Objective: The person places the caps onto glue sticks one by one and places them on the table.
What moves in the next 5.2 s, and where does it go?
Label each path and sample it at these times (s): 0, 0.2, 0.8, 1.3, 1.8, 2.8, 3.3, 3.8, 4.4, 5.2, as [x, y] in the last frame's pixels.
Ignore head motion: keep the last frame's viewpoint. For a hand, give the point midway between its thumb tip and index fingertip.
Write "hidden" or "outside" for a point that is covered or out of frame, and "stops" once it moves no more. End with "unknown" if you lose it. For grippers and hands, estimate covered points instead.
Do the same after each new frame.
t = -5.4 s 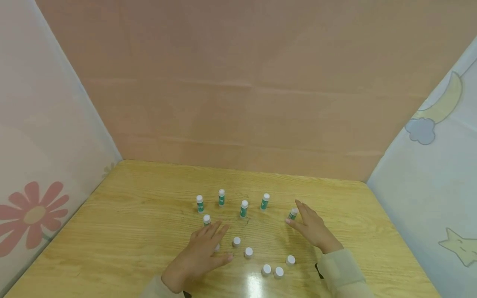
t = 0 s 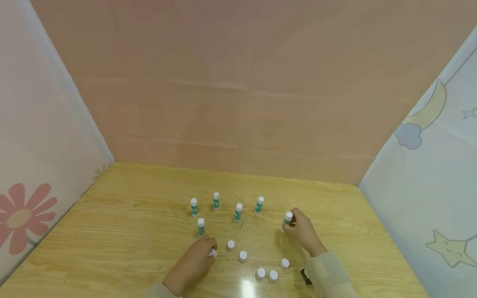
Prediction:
green and white glue stick: [287, 220] [286, 219] [284, 218] [281, 219] [282, 221] [279, 223] [276, 226] [275, 227] [273, 229] [270, 232]
white glue stick cap: [212, 252] [215, 249] [220, 239] [223, 236] [224, 236] [226, 237] [227, 237] [229, 237] [231, 237] [233, 239]
left hand: [219, 259] [221, 256] [226, 245] [229, 241] [230, 241] [231, 243] [232, 243] [234, 242] [237, 242] [239, 244]
right hand: [289, 226] [288, 225] [287, 223] [284, 225] [285, 226] [281, 228] [278, 230] [278, 232] [275, 233] [271, 237]

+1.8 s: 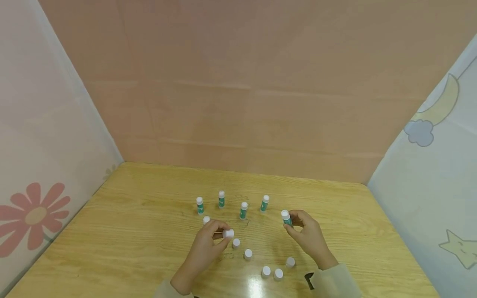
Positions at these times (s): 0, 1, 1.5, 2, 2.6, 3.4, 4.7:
green and white glue stick: [287, 219] [284, 221] [281, 224] [279, 225] [278, 227] [275, 230] [270, 235]
white glue stick cap: [229, 233] [231, 235] [232, 235] [233, 235] [235, 235] [238, 237] [241, 239]
left hand: [234, 239] [235, 240] [236, 241] [239, 240] [241, 240] [243, 242] [247, 242]
right hand: [290, 225] [286, 227] [283, 229] [282, 230] [279, 232] [276, 235] [270, 241]

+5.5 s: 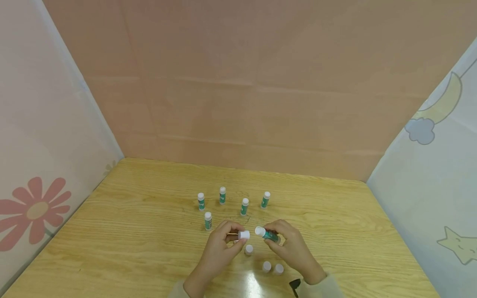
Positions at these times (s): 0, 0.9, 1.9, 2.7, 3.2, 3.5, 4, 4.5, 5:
green and white glue stick: [267, 234] [264, 236] [262, 240] [261, 242] [261, 242] [260, 244] [259, 246] stops
left hand: [250, 239] [251, 239] [252, 242] [252, 244] [252, 245] [253, 247] stops
right hand: [267, 240] [265, 243] [261, 246] [260, 246] [258, 247] [259, 249] [256, 250] stops

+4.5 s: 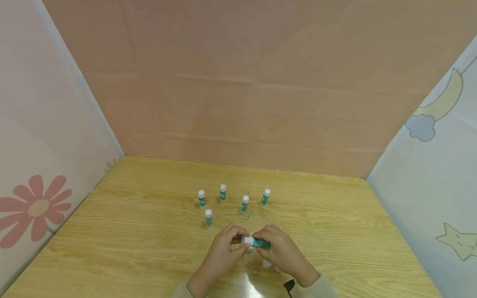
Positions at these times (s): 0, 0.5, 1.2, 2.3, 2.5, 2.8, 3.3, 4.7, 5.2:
green and white glue stick: [259, 243] [259, 244] [263, 242] [274, 234] [274, 234] [277, 233] [280, 232] [287, 228] [290, 229]
white glue stick cap: [248, 241] [248, 241] [253, 238] [263, 228] [264, 228] [268, 227] [271, 224] [279, 221] [282, 222]
left hand: [253, 246] [254, 246] [249, 243] [245, 243] [244, 242] [243, 241] [242, 241] [237, 240] [235, 238]
right hand: [257, 248] [258, 250] [263, 247] [274, 238] [275, 238] [278, 238] [282, 236] [290, 234] [292, 234]

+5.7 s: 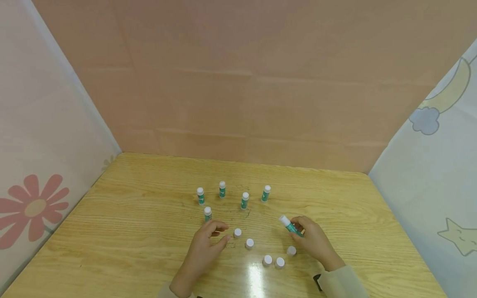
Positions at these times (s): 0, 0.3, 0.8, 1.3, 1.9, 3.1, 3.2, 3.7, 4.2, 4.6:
green and white glue stick: [292, 228] [293, 228] [294, 229] [295, 230] [296, 232] [300, 233] stops
white glue stick cap: [285, 220] [285, 221] [287, 223] [289, 224] [290, 227] [294, 228] stops
left hand: [232, 237] [230, 237] [230, 237] [227, 237] [224, 236] [211, 232] [210, 231] [208, 231] [206, 229] [205, 228]
right hand: [295, 232] [296, 232] [297, 235] [299, 237] [301, 240] [306, 242] stops

